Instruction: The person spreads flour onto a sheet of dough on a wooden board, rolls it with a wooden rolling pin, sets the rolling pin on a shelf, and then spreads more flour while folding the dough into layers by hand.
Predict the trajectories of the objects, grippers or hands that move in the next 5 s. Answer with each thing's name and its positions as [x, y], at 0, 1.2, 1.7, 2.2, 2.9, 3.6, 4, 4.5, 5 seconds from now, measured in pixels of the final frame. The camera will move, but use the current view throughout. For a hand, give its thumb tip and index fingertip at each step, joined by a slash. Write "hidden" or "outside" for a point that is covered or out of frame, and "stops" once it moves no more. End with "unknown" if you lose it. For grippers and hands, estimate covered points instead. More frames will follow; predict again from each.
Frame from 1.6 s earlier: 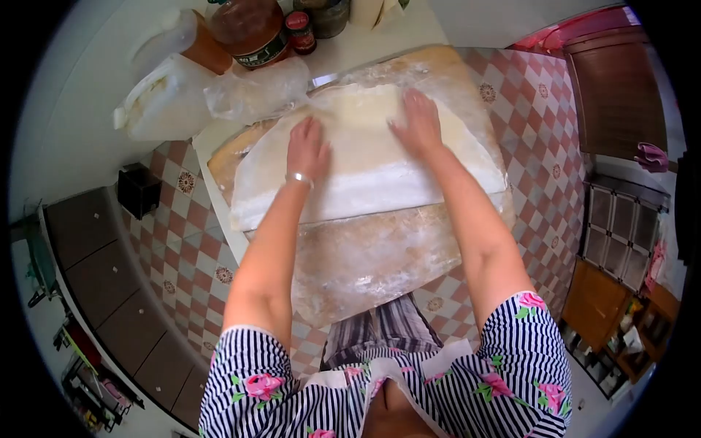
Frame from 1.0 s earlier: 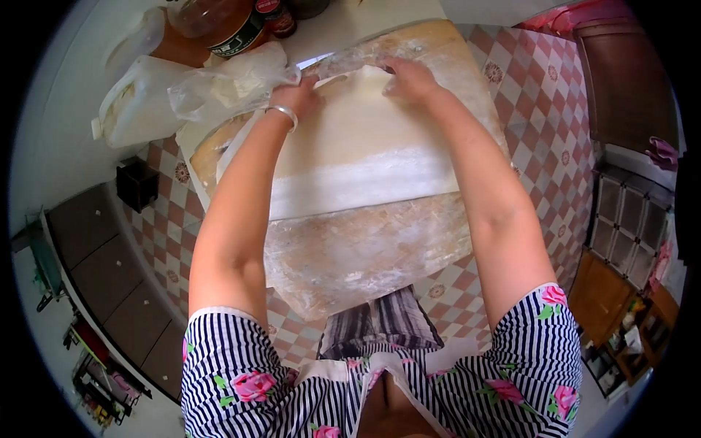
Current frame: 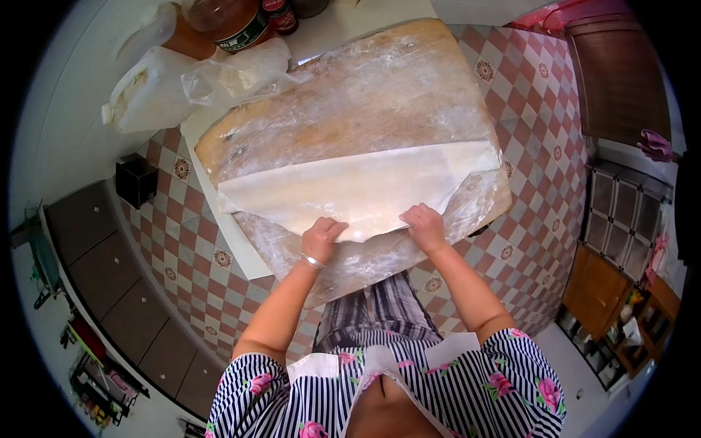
left hand: [337, 234]/[344, 226] [334, 242]/[343, 234] [338, 244]/[347, 234] [341, 246]/[350, 236] [343, 247]/[352, 235] [344, 253]/[357, 241] [345, 260]/[360, 247] [355, 246]/[354, 220] [351, 207]/[348, 175]
right hand: [412, 224]/[404, 219] [406, 230]/[401, 228] [410, 230]/[402, 225] [412, 232]/[404, 226] [413, 229]/[405, 225] [408, 237]/[402, 234] [406, 242]/[399, 238] [389, 229]/[388, 219] [363, 197]/[357, 168]

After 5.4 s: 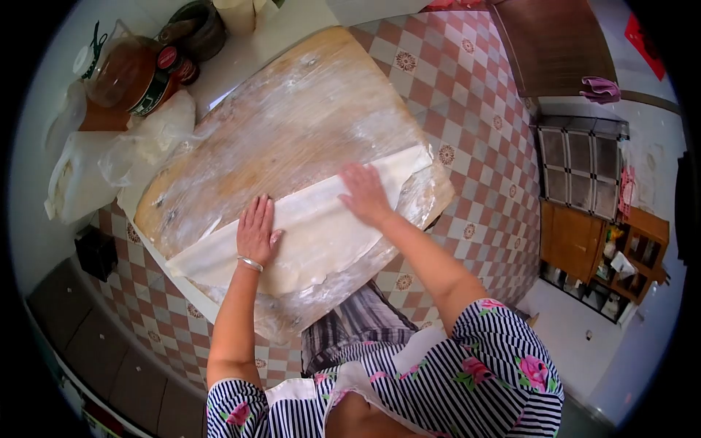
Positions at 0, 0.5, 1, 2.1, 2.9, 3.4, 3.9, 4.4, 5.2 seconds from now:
sheet of dough: [313, 230] [317, 230] [317, 226] [304, 231] [314, 228] [294, 228] stops
clear plastic bag of flour: [151, 140] [151, 140] [151, 140] [151, 140] [151, 140] [145, 150] [168, 124] [154, 139] [154, 139]
left hand: [281, 230]/[270, 201] [307, 210]/[302, 181] [391, 189]/[396, 161] [348, 243]/[346, 217] [254, 239]/[233, 215] [199, 297]/[189, 303] [203, 294]/[189, 300] [201, 293]/[189, 296] [199, 293]/[193, 292]
right hand: [340, 198]/[340, 169] [404, 178]/[413, 175] [393, 180]/[393, 185] [383, 202]/[385, 200] [396, 193]/[409, 188] [171, 172]/[166, 159] [159, 142]/[158, 136] [173, 130]/[168, 138] [277, 225]/[286, 199]

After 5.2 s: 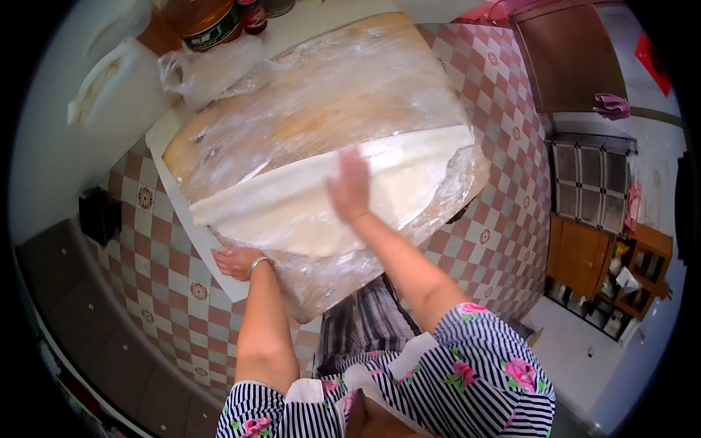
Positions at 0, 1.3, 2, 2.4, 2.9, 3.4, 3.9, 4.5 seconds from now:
sheet of dough: [334, 199] [334, 199] [334, 199] [330, 196] [319, 194] [332, 190] stops
left hand: [222, 250]/[213, 250] [221, 249]/[210, 252] [222, 242]/[211, 244] [197, 201]/[190, 207] [193, 173]/[182, 174] [182, 224]/[178, 223] [227, 216]/[212, 210] [270, 235]/[256, 242]
right hand: [330, 177]/[346, 149] [240, 226]/[231, 191] [340, 197]/[331, 165] [356, 194]/[347, 164] [330, 184]/[332, 151] [199, 207]/[189, 178] [321, 200]/[320, 166] [433, 162]/[450, 140]

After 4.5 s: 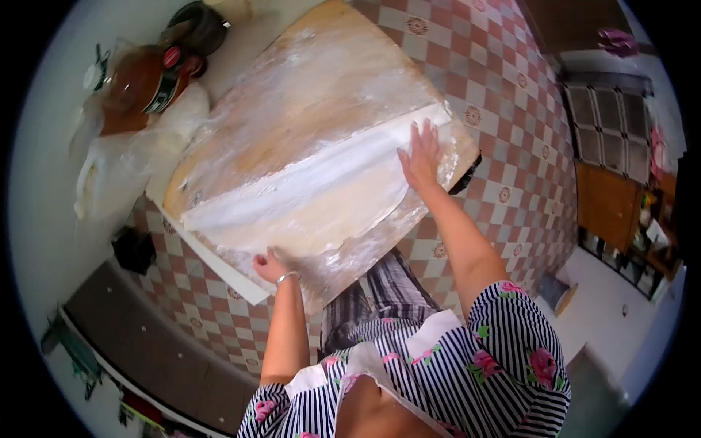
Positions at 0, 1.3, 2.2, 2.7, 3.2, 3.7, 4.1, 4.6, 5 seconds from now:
sheet of dough: [320, 195] [310, 166] [299, 154] [291, 159] [267, 176] [259, 185] [257, 184] [274, 168] [284, 165]
left hand: [267, 247]/[259, 253] [244, 187]/[253, 190] [273, 173]/[267, 168] [294, 205]/[290, 193] [201, 237]/[186, 235] [197, 242]/[184, 238] [208, 236]/[187, 228] [231, 194]/[204, 182] [237, 178]/[228, 173]
right hand: [401, 152]/[415, 126] [362, 128]/[365, 132] [334, 140]/[336, 132] [331, 194]/[325, 183] [257, 170]/[239, 153] [233, 175]/[225, 163] [230, 163]/[227, 146] [286, 143]/[292, 124] [297, 155]/[298, 136]

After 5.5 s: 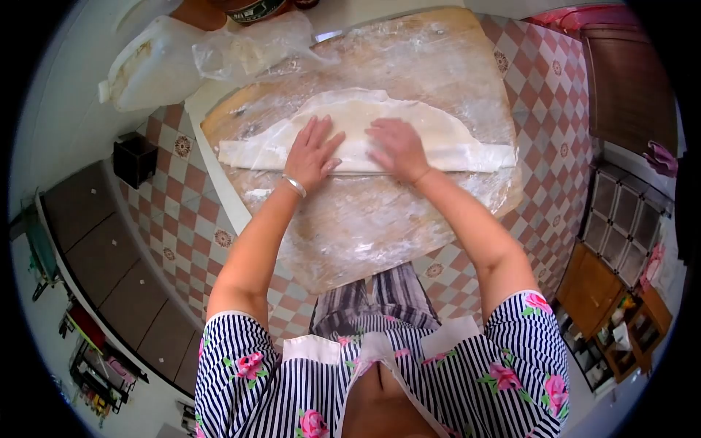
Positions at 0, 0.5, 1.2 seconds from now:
sheet of dough: [364, 134] [377, 136] [387, 144]
left hand: [336, 160]/[342, 132] [356, 196]/[365, 163] [426, 192]/[435, 158]
right hand: [374, 153]/[372, 125] [386, 192]/[387, 160] [474, 154]/[483, 149]

